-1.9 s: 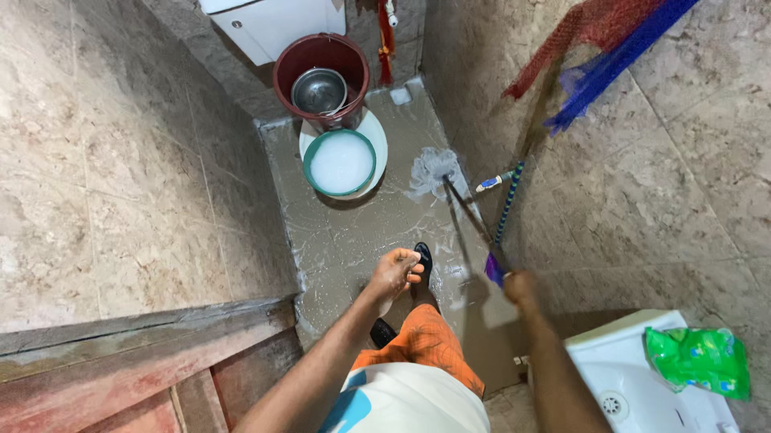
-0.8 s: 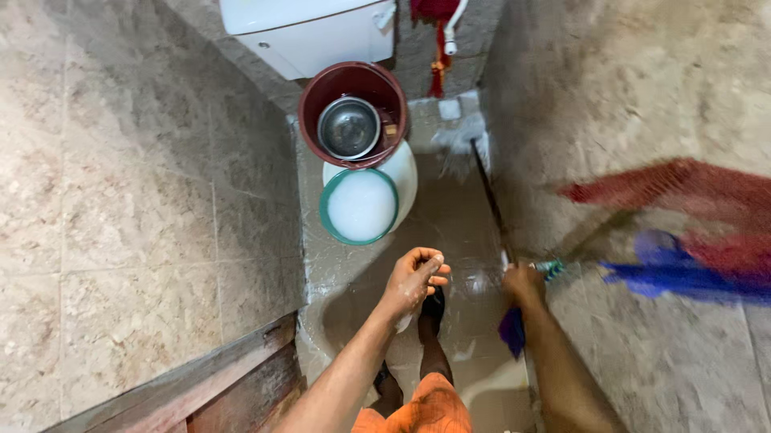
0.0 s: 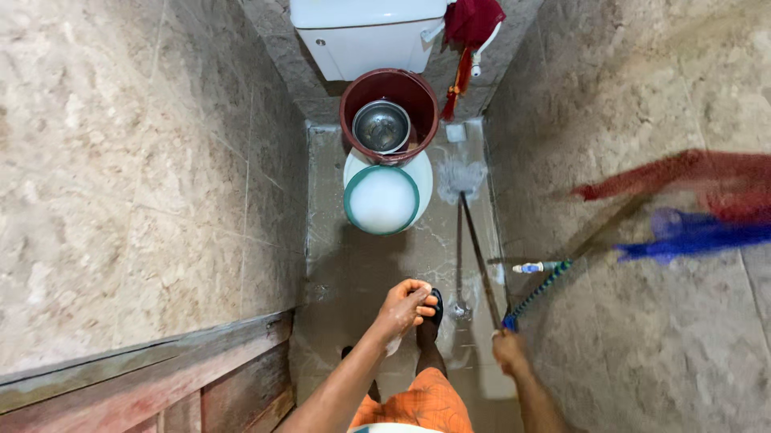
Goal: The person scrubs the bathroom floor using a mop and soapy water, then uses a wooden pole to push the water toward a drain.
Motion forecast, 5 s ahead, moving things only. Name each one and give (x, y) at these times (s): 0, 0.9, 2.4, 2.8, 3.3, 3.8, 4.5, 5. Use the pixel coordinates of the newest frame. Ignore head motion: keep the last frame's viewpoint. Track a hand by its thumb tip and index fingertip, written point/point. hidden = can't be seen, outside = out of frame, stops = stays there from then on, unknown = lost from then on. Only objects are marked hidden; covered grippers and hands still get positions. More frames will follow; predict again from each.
string mop with wooden handle: (473, 238) (414, 314) (301, 183) (307, 164) (295, 150) (297, 192) (291, 258) (319, 326)
left hand: (425, 289)/(428, 291) (398, 386)/(400, 385) (223, 213)/(234, 216) (245, 199)/(252, 202) (248, 193)/(254, 196) (228, 206)/(239, 210) (301, 321)/(307, 325) (353, 396)/(348, 361)
right hand: (493, 329)/(495, 336) (433, 411)/(437, 409) (316, 220)/(311, 226) (339, 230)/(348, 230) (321, 203)/(330, 206) (324, 247)/(334, 244) (329, 300)/(337, 291) (369, 404)/(369, 380)

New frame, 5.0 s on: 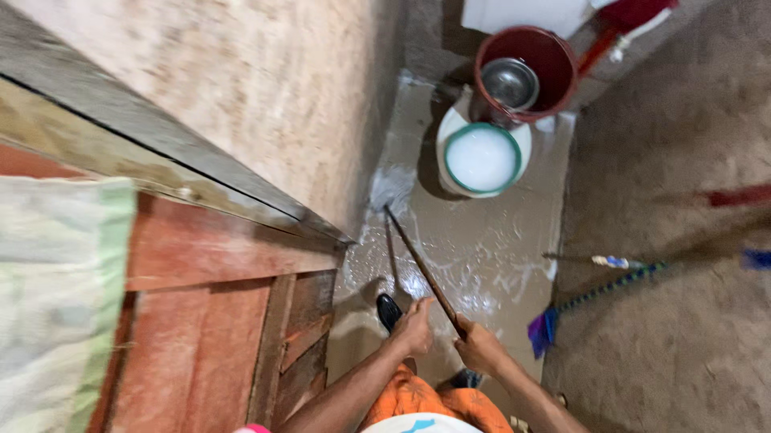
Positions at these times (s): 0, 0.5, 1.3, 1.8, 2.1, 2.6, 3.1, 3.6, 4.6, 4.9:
string mop with wooden handle: (416, 259) (480, 329) (462, 382) (475, 370) (419, 352) (422, 374) (490, 343) (519, 287) (565, 298) (569, 292)
left hand: (429, 332)/(428, 299) (516, 394)/(508, 382) (503, 432)/(504, 423) (500, 428)/(503, 424) (450, 403)/(453, 395) (474, 432)/(474, 426) (498, 419)/(494, 387) (456, 328)/(445, 314) (529, 301)/(520, 299) (532, 273)/(524, 273)
right hand: (454, 340)/(453, 320) outside/(524, 418) outside outside outside outside outside (569, 363)/(568, 372) (591, 395)/(589, 398) (563, 363)/(563, 365)

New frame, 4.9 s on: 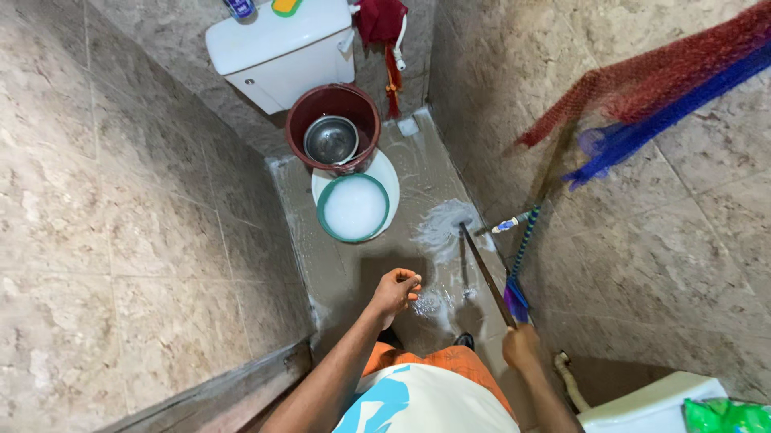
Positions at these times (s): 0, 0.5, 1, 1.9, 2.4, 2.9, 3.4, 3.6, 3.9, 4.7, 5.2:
string mop with wooden handle: (478, 259) (448, 232) (413, 275) (488, 316) (427, 378) (365, 366) (313, 318) (294, 314) (308, 268) (286, 156) (350, 118)
left hand: (418, 276)/(416, 279) (369, 274)/(371, 277) (378, 286)/(380, 288) (428, 372)/(430, 372) (455, 430)/(453, 396) (399, 383)/(395, 368) (325, 322)/(330, 310) (306, 316)/(314, 314) (284, 303)/(307, 282) (339, 265)/(341, 263) (325, 228)/(342, 220)
right hand: (509, 324)/(513, 324) (469, 299)/(475, 297) (442, 348)/(452, 340) (520, 396)/(522, 388) outside outside/(396, 395) (367, 386)/(375, 367) (345, 364)/(360, 328) (315, 319)/(317, 313) (355, 254)/(348, 243) (367, 255)/(371, 249)

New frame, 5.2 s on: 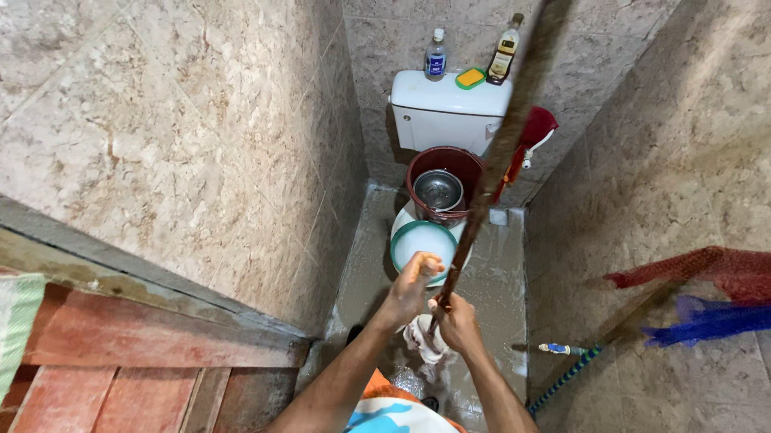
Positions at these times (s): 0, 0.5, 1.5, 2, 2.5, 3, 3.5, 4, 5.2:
string mop with wooden handle: (485, 192) (536, 189) (477, 265) (508, 218) (512, 286) (519, 263) (518, 294) (527, 277) (509, 315)
left hand: (432, 262)/(439, 264) (389, 231)/(395, 239) (372, 197)/(375, 205) (374, 193)/(376, 202) (389, 207)/(389, 215) (394, 215)/(393, 223) (394, 217)/(394, 225) (391, 219)/(390, 226) (388, 213)/(386, 222)
right hand: (433, 303)/(436, 301) (458, 218)/(469, 224) (429, 223)/(430, 233) (456, 201)/(452, 210) (468, 248)/(462, 257) (464, 229)/(453, 235) (486, 258)/(474, 265) (460, 243)/(453, 247) (464, 265)/(458, 270)

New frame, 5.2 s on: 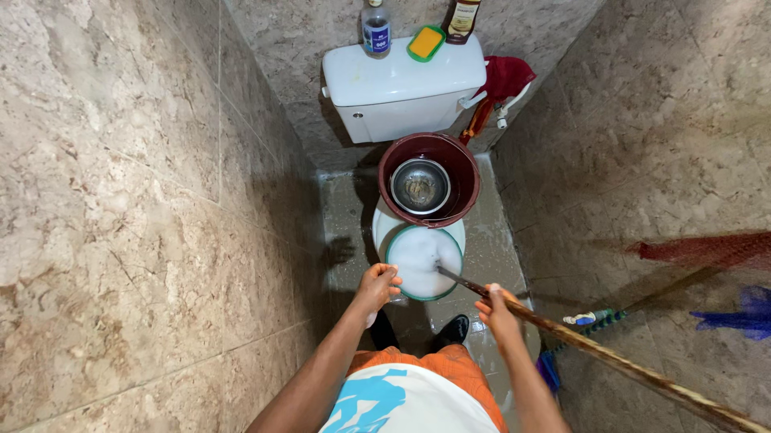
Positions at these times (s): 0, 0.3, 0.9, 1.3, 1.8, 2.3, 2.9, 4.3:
string mop with wooden handle: (563, 333) (563, 314) (568, 305) (570, 355) (443, 284) (455, 298) (454, 289) (453, 297)
left hand: (395, 267)/(395, 275) (397, 267)/(398, 273) (435, 262)/(443, 274) (458, 272)/(463, 279) (459, 294)/(446, 301) (454, 277)/(449, 285) (465, 278)/(445, 274) (424, 238)/(440, 247)
right hand: (495, 288)/(486, 290) (491, 275)/(480, 277) (531, 265)/(506, 274) (555, 317)/(538, 320) (450, 297)/(453, 296) (466, 284)/(444, 294) (457, 249)/(441, 255) (465, 227)/(444, 223)

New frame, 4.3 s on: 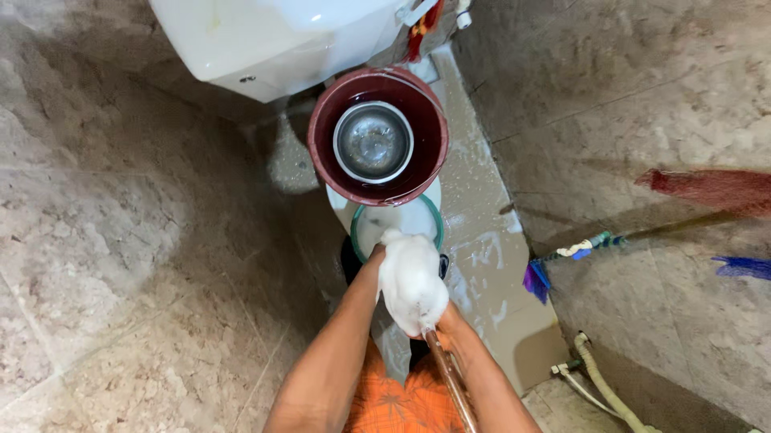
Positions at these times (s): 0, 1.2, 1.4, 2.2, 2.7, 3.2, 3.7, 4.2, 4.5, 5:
string mop with wooden handle: (429, 331) (424, 321) (436, 332) (512, 413) outside (519, 390) (507, 403) (486, 362) (478, 390) outside
left hand: (387, 229)/(409, 232) (381, 255)/(387, 253) (383, 257)/(387, 253) (425, 276)/(428, 277) (470, 333)/(460, 325) (465, 352)/(458, 347) (454, 328)/(456, 332) (431, 333)/(426, 331) (444, 347)/(441, 347) (459, 396)/(453, 390)
right hand: (436, 272)/(405, 261) (417, 360)/(413, 342) (430, 377)/(428, 346) outside/(515, 429) (530, 417)/(527, 414) outside outside (453, 415)/(450, 403) outside outside

